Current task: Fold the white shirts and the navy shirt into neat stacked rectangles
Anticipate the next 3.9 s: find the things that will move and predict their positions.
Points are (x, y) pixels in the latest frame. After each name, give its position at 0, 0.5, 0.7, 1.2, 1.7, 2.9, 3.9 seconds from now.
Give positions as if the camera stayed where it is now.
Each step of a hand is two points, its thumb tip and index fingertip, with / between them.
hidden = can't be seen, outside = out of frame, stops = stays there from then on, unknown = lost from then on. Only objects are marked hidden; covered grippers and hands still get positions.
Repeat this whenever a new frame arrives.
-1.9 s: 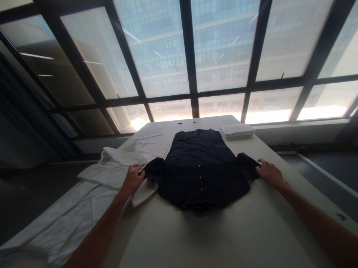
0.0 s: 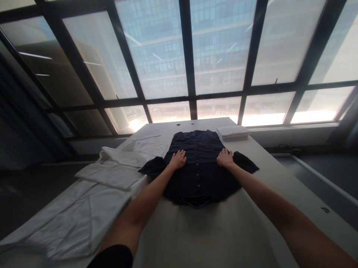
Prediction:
navy button-up shirt: (197, 161) (197, 163) (200, 170) (199, 170) (199, 172) (199, 174) (201, 174)
left hand: (185, 158)/(185, 152) (192, 161)/(191, 155) (193, 166)/(192, 159) (194, 156)/(192, 151) (183, 154)/(180, 150) (183, 156)/(180, 152) (197, 153)/(195, 149)
right hand: (216, 156)/(219, 151) (205, 160)/(208, 153) (207, 163)/(209, 156) unknown

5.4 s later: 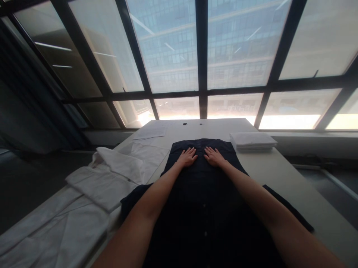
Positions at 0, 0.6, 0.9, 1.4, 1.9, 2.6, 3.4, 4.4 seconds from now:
navy button-up shirt: (204, 188) (205, 190) (205, 191) (204, 189) (203, 186) (205, 193) (205, 195) (206, 190)
left hand: (197, 156)/(196, 150) (197, 148)/(196, 143) (195, 147)/(194, 143) (201, 153)/(198, 147) (186, 153)/(183, 148) (192, 208)/(193, 191) (186, 211)/(188, 194) (188, 208)/(191, 193)
right hand: (204, 156)/(204, 149) (209, 146)/(209, 141) (209, 146)/(211, 141) (211, 148)/(214, 143) (219, 153)/(223, 148) (221, 192)/(221, 179) (226, 191)/(225, 179) (280, 200)/(284, 204)

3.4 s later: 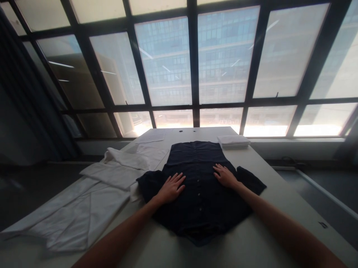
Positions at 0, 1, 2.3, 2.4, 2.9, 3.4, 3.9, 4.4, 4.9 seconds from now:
left hand: (184, 186)/(186, 177) (186, 185)/(187, 176) (218, 187)/(222, 185) (218, 187)/(222, 184) (217, 188)/(222, 183) (216, 190)/(222, 184) (216, 190)/(222, 181) stops
right hand: (214, 174)/(213, 167) (250, 176)/(253, 179) (234, 178)/(235, 171) (235, 176)/(235, 169) (226, 175)/(227, 168) (227, 173)/(224, 166) (226, 176)/(225, 169) (229, 174)/(229, 165) (217, 184)/(215, 173)

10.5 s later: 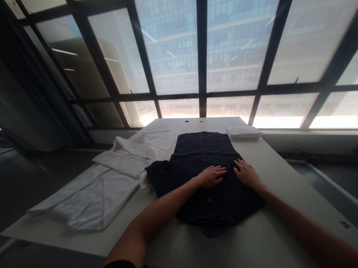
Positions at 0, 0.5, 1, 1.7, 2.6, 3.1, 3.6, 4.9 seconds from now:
left hand: (223, 180)/(229, 172) (217, 167)/(217, 158) (219, 175)/(222, 165) (219, 175)/(222, 165) (219, 175)/(222, 167) (219, 176)/(221, 167) (211, 182)/(215, 171) (152, 172)/(151, 164)

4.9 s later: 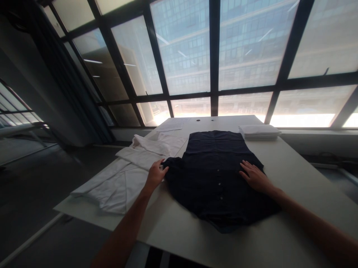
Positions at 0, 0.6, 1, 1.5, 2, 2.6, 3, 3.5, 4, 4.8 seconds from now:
left hand: (167, 167)/(165, 159) (182, 167)/(185, 157) (192, 171)/(191, 163) (202, 173)/(201, 163) (197, 166)/(196, 159) (197, 167)/(194, 158) (200, 170)/(199, 160) (205, 178)/(207, 167) (217, 201)/(226, 191) (218, 212)/(227, 199)
right hand: (240, 172)/(240, 164) (240, 172)/(240, 164) (240, 172)/(239, 164) (238, 175)/(235, 165) (241, 172)/(242, 163) (246, 169)/(246, 161) (248, 167)/(248, 159) (243, 171)/(242, 162) (245, 170)/(245, 162) (246, 170)/(246, 162)

